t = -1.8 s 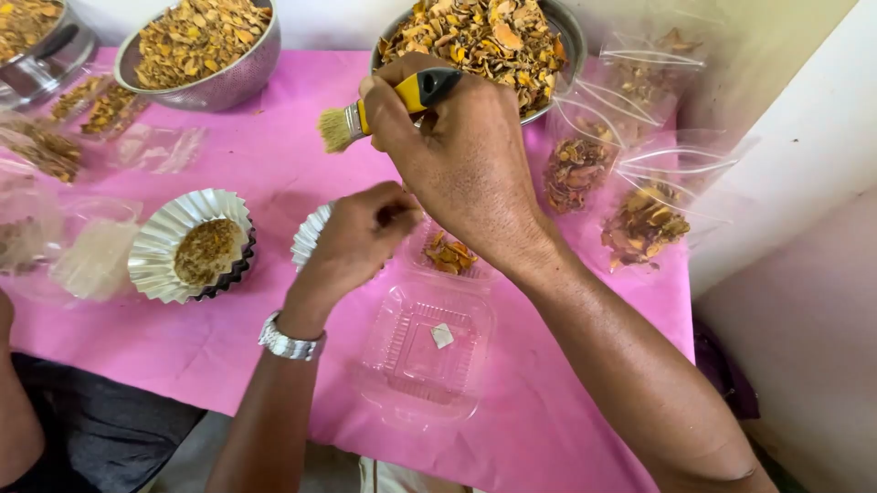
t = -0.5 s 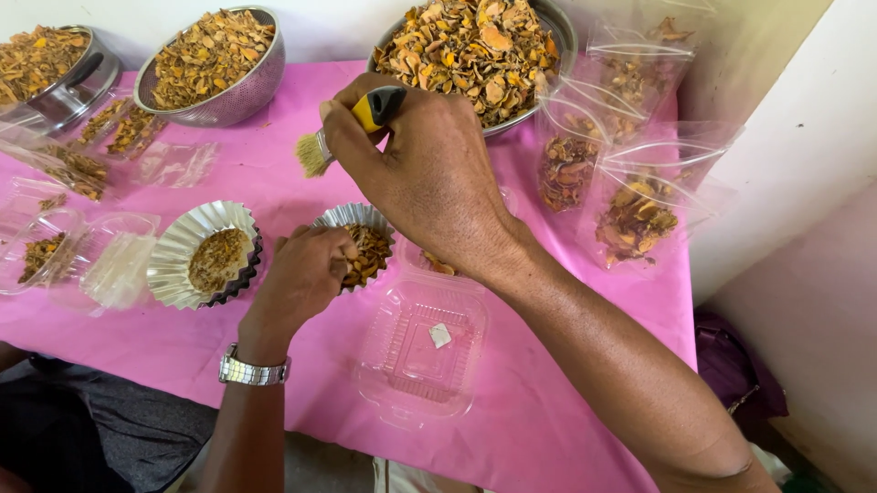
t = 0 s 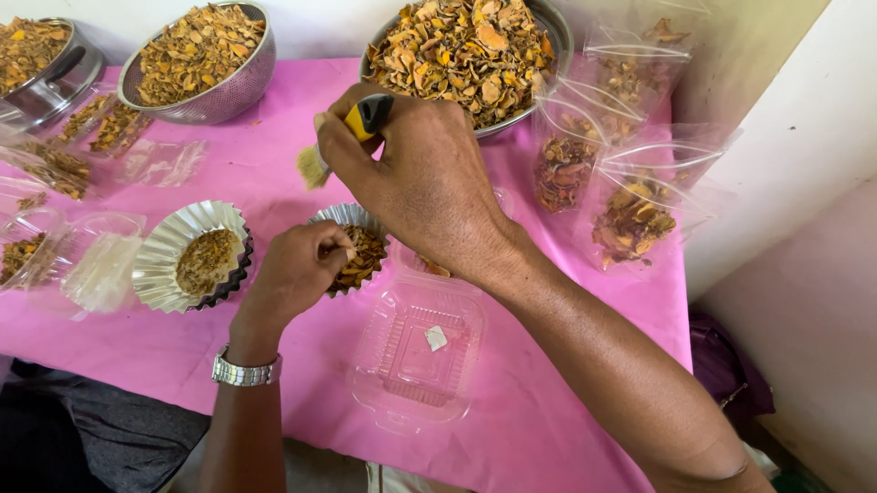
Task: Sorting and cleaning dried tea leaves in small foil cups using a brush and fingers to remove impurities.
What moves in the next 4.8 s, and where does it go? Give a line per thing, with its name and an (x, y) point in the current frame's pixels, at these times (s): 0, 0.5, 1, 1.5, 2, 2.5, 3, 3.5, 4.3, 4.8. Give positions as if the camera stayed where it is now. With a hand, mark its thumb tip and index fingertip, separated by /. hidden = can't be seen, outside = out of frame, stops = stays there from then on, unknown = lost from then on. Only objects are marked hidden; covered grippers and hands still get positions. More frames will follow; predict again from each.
yellow and black brush: (347, 131) (348, 154) (341, 152) (327, 181) (325, 179) (338, 169) (340, 146) (343, 140) (335, 147) (332, 162)
small dried brown piece: (351, 251) (331, 200) (320, 200) (306, 201) (315, 208) (315, 197) hidden hidden hidden hidden
left hand: (340, 255)/(352, 263) (334, 203)/(336, 197) (315, 197)/(319, 199) (307, 196)/(308, 191) (313, 198)/(313, 197) (311, 197)/(308, 199) (397, 236)/(405, 231) (329, 275)/(336, 284) (317, 280)/(326, 272) (332, 244)/(326, 252)
right hand: (327, 121)/(349, 168) (331, 147)/(337, 163) (324, 145)/(328, 161) (313, 174)/(322, 190) (306, 170)/(316, 187) (328, 160)/(331, 170) (322, 134)/(327, 149) (323, 128)/(331, 148) (321, 134)/(323, 156) (310, 150)/(318, 172)

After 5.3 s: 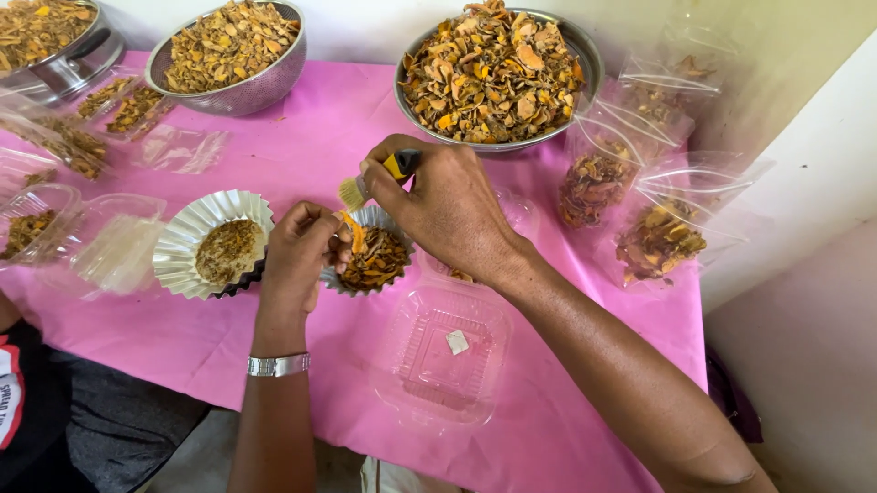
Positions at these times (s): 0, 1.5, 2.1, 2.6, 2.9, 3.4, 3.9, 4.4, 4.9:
yellow and black brush: (381, 175) (362, 199) (381, 212) (365, 203) (363, 204) (372, 197) (396, 176) (408, 145) (412, 141)
long curved orange dried slice: (354, 230) (344, 222) (339, 211) (338, 211) (337, 211) (317, 212) (338, 215) hidden hidden
left hand: (340, 222)/(334, 226) (323, 213)/(318, 219) (327, 214)/(320, 217) (333, 206)/(335, 206) (333, 200)/(334, 205) (309, 207)/(313, 205) (317, 214)/(321, 210) (434, 232)/(408, 249) (359, 244)/(369, 249)
right hand: (370, 167)/(369, 176) (350, 207)/(341, 195) (371, 216)/(372, 212) (353, 205)/(352, 199) (350, 205)/(350, 201) (369, 194)/(365, 194) (391, 177)/(389, 180) (401, 137)/(391, 148) (400, 131)/(392, 145)

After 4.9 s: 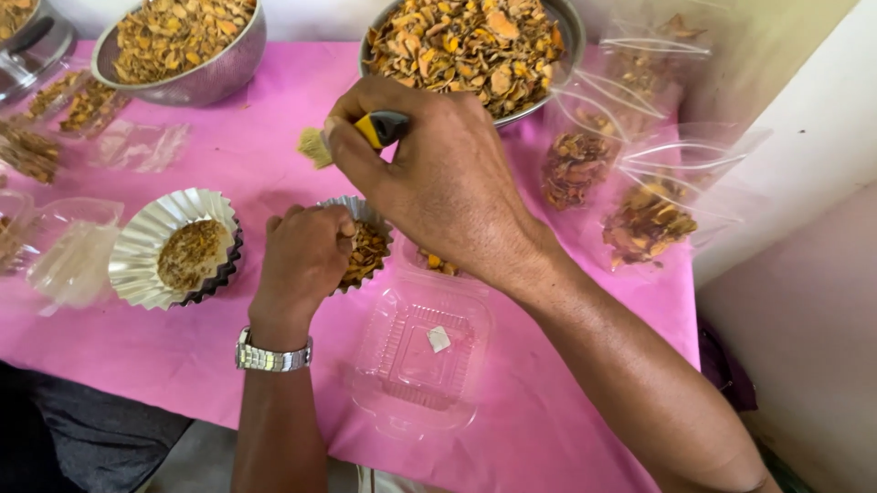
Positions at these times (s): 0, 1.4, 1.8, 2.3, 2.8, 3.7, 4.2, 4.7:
yellow and black brush: (355, 137) (342, 167) (337, 188) (351, 159) (348, 151) (364, 114) (359, 150) (353, 175)
small dried brown piece: hidden (325, 203) (315, 183) (326, 190) (319, 188) hidden hidden hidden
small dried tan piece: hidden hidden hidden hidden hidden hidden (349, 223) (326, 202)
left hand: (331, 243)/(342, 247) (325, 202)/(331, 201) (318, 193)/(321, 179) (328, 198)/(330, 181) (320, 192)/(323, 182) (336, 242)/(346, 245) (331, 232)/(346, 232) (325, 208)/(330, 215)
right hand: (338, 126)/(333, 142) (327, 163)/(329, 176) (326, 185)/(324, 191) (341, 156)/(337, 171) (334, 142)/(332, 162) (354, 106)/(358, 139) (344, 143)/(340, 175) (337, 173)/(341, 181)

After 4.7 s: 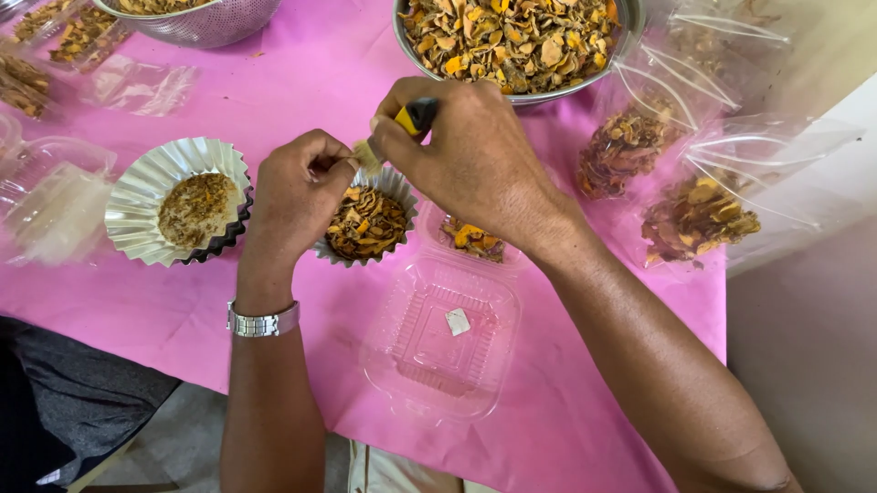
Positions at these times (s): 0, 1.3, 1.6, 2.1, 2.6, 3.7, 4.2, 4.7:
yellow and black brush: (395, 131) (417, 93) (412, 104) (390, 119) (441, 64) (414, 89) (408, 98) (404, 133)
small dried tan piece: hidden hidden (367, 183) (342, 157) (411, 170) hidden hidden hidden
dried orange-tan slice: hidden hidden hidden hidden hidden hidden (359, 187) (363, 165)
left hand: (349, 168)/(354, 176) (335, 227)/(349, 237) (361, 186)/(367, 187) (339, 154)/(335, 152) (410, 170)/(408, 170) (326, 202)/(344, 191) (339, 190)/(346, 185) (357, 172)/(361, 167)
right hand: (378, 127)/(380, 137) (410, 84)/(409, 116) (406, 98)/(393, 124) (376, 111)/(373, 128) (432, 42)/(428, 76) (408, 83)/(399, 103) (397, 86)/(393, 117) (396, 125)/(401, 144)

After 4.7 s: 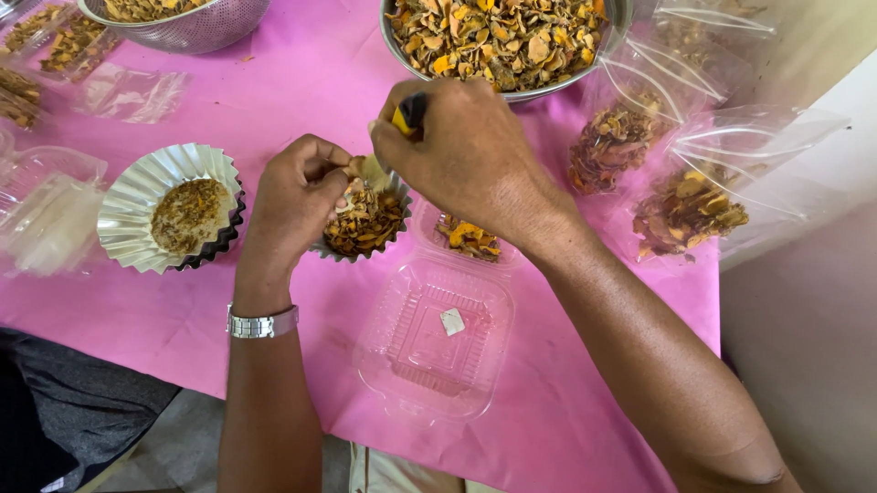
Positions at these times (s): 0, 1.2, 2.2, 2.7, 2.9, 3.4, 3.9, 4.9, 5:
yellow and black brush: (393, 134) (372, 139) (377, 131) (428, 71) (427, 76) (418, 84) (408, 96) (386, 119) (389, 107)
dried orange-tan slice: (355, 167) (337, 168) (339, 172) (442, 197) hidden hidden hidden hidden hidden
small dried brown piece: hidden hidden hidden hidden hidden hidden (357, 192) (329, 158) (333, 154)
left hand: (349, 175)/(353, 169) (336, 163)/(355, 153) (335, 161)/(350, 150) (441, 200)/(453, 183) (434, 205)/(451, 186) (367, 220)/(358, 191) (351, 203)/(368, 201) (323, 137)/(333, 169) (319, 134)/(352, 160)
right hand: (385, 127)/(390, 145) (354, 135)/(355, 144) (365, 129)/(363, 139) (425, 66)/(413, 91) (423, 69)/(413, 96) (414, 77)/(404, 101) (399, 85)/(395, 118) (378, 109)/(371, 132) (384, 99)/(376, 122)

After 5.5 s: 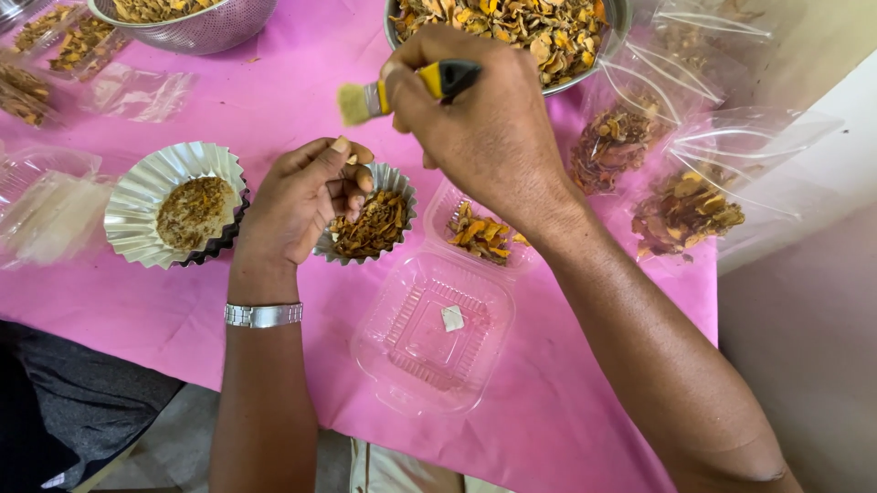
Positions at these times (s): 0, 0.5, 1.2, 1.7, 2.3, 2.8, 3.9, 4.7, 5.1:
yellow and black brush: (408, 89) (423, 67) (410, 81) (410, 89) (393, 138) (434, 78) (446, 66) (413, 36) (413, 200)
small dried tan piece: hidden hidden hidden (364, 188) (349, 169) (406, 178) hidden hidden hidden
small dried tan piece: hidden hidden hidden hidden hidden hidden (391, 206) (372, 181) (354, 158)
left hand: (346, 146)/(367, 162) (478, 217)/(477, 198) (367, 218)/(376, 192) (351, 192)/(364, 191) (349, 164)/(353, 163) (406, 181)/(411, 176) (384, 207)/(381, 218) (371, 183)/(371, 197) (354, 157)/(365, 166)
right hand: (405, 83)/(391, 102) (419, 53)/(409, 82) (400, 66)/(393, 105) (403, 79)/(392, 106) (382, 123)/(387, 153) (427, 64)/(415, 97) (437, 45)/(423, 86) (390, 9)/(388, 30) (413, 212)/(402, 179)

